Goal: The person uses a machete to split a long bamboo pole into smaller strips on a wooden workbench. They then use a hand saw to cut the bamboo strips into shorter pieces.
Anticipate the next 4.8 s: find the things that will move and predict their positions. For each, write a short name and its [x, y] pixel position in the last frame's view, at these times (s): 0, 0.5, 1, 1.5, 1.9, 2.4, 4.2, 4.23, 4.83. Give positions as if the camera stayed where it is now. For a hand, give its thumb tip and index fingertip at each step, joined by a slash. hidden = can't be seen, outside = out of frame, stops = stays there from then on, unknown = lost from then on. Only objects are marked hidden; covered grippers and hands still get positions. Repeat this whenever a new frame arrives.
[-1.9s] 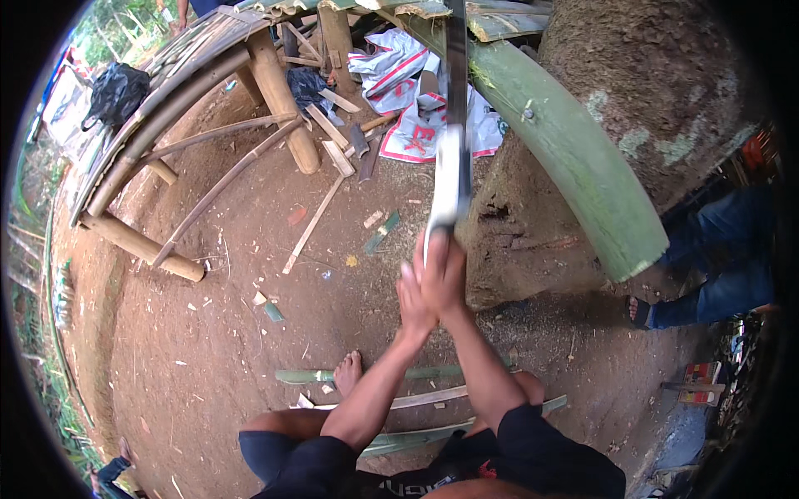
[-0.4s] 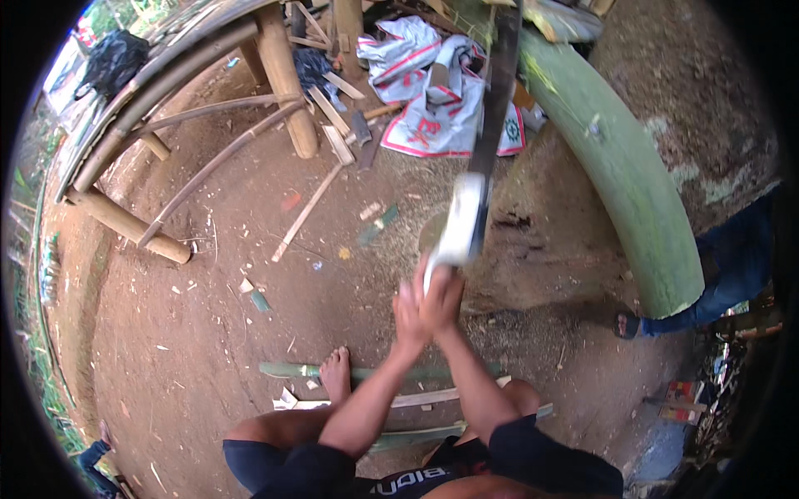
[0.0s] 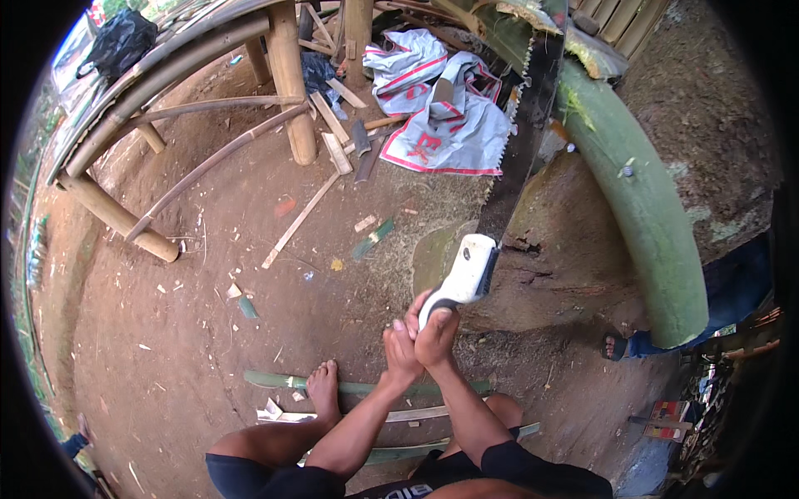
hand saw with white and black handle: [484, 240] [526, 122] [501, 210] [527, 122] [523, 87] [486, 177] [466, 179] [463, 177] [455, 183]
left hand: [405, 310]/[421, 316] [421, 277]/[414, 253] [410, 281]/[425, 285] [407, 262]/[422, 255] [402, 248]/[410, 249] [393, 231]/[405, 247] [472, 8]/outside [472, 9]/outside [472, 4]/outside
right hand: [439, 297]/[414, 299] [455, 246]/[423, 256] [446, 280]/[415, 273] [461, 241]/[421, 244] [459, 213]/[415, 214] [453, 252]/[424, 251] [445, 258]/[420, 268] [443, 254]/[420, 266] [434, 242]/[413, 251]

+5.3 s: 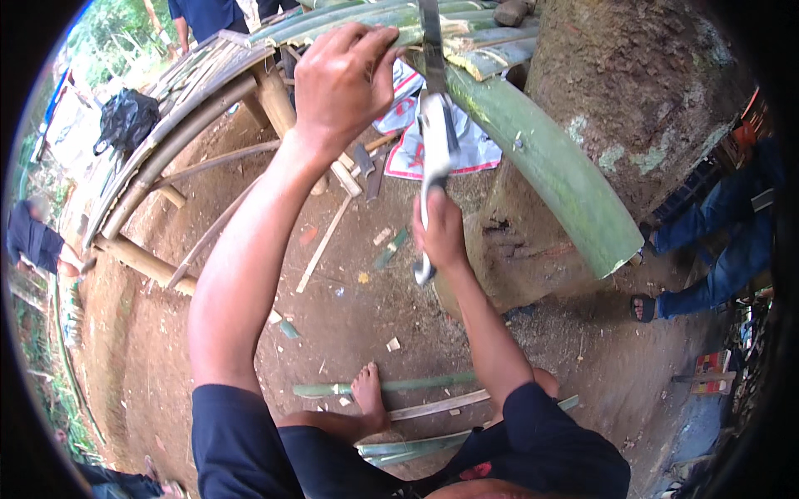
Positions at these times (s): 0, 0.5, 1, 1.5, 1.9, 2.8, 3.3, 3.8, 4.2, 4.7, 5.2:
hand saw with white and black handle: [436, 105] [431, 220] [440, 190] [442, 193] [438, 114] [439, 160] [458, 123] [440, 168] [452, 81] [439, 205] [445, 78]
left hand: [399, 54]/[401, 37] [392, 49]/[395, 30] [401, 42]/[402, 23] [393, 49]/[394, 33] [392, 53]/[403, 33] [388, 39]/[395, 25] [394, 40]/[398, 25] [384, 40]/[395, 23] [390, 39]/[394, 26] [393, 40]/[396, 27] [396, 42]/[406, 27]
right hand: [427, 211]/[417, 227] [419, 250]/[409, 261] [430, 262]/[418, 271] [433, 255]/[422, 270] [428, 217]/[417, 237] [419, 229]/[406, 248] [409, 227]/[401, 241] [414, 227]/[398, 243] [400, 209]/[400, 214] [406, 232]/[396, 241] [406, 192]/[397, 202]

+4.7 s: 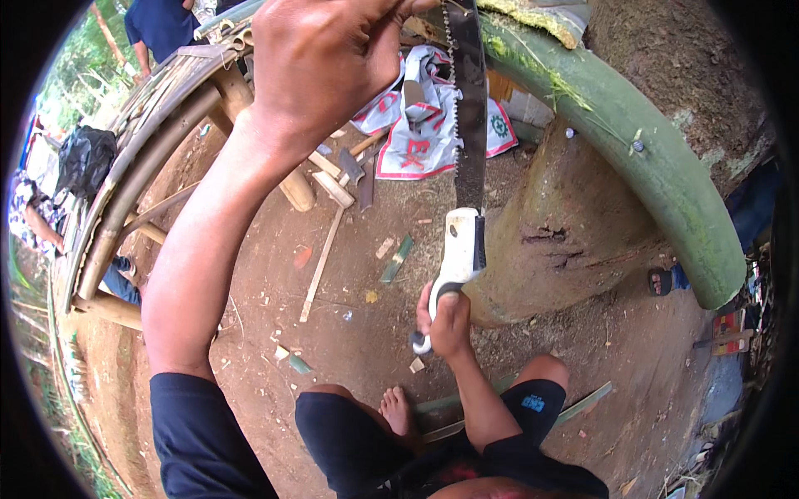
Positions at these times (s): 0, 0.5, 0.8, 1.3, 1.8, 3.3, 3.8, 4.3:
hand saw with white and black handle: [467, 212] [460, 56] [460, 67] [454, 202] [452, 93] [417, 186] [429, 50] [424, 50]
right hand: [433, 251]/[419, 262] [428, 201]/[416, 215] [433, 201]/[413, 219] [421, 256]/[410, 261] [423, 209]/[404, 232] [406, 245]/[395, 254] [425, 161]/[398, 191] [421, 164]/[400, 203]

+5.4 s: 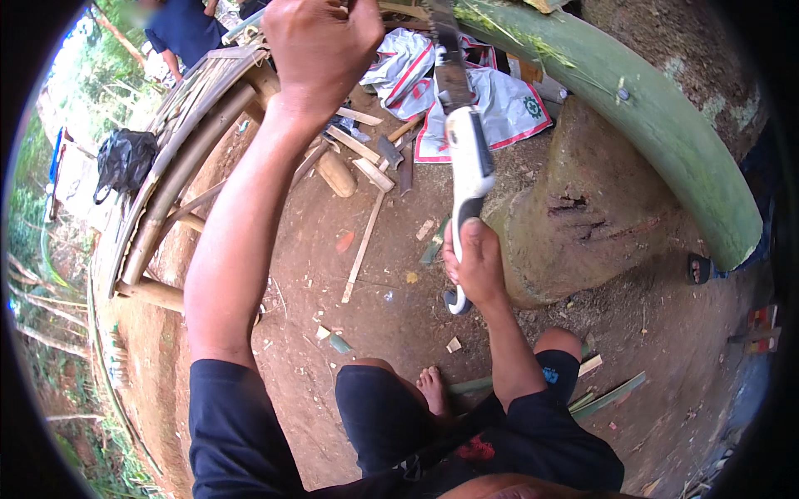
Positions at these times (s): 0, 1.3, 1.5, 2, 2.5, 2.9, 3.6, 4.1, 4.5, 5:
hand saw with white and black handle: [463, 115] [466, 143] [455, 75] [461, 161] [453, 78] [455, 32] [455, 45] [451, 19] [457, 68] [447, 63]
left hand: outside [349, 15]/outside [348, 10]/outside [341, 5]/outside [345, 15]/outside [355, 5]/outside outside [351, 0]/outside [342, 5]/outside [339, 3]/outside
right hand: [476, 222]/[452, 243] [462, 236]/[452, 254] [455, 179]/[442, 207] [444, 220]/[438, 236] [442, 189]/[433, 213] [451, 168]/[438, 195] [461, 146]/[429, 178] [461, 132]/[428, 169] [448, 182]/[429, 209] [443, 156]/[425, 185]

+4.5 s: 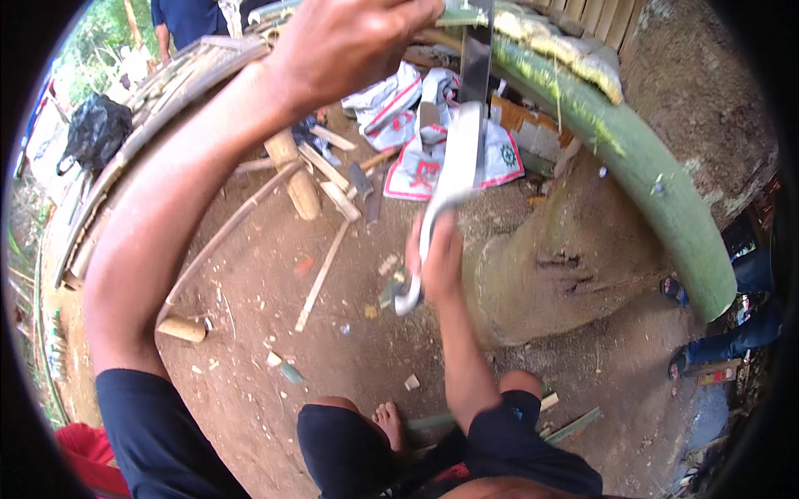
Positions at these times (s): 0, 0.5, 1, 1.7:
hand saw with white and black handle: [469, 115] [463, 108] [463, 72] [460, 84]
split green bamboo strip: [439, 14] [422, 15] [415, 9] [406, 0]
left hand: [402, 24]/[426, 8] [398, 21]/[415, 3] [402, 18]/[409, 7] [385, 23]/outside
right hand: [442, 227]/[414, 251] [443, 201]/[416, 226] [458, 172]/[425, 202] [455, 186]/[426, 215]

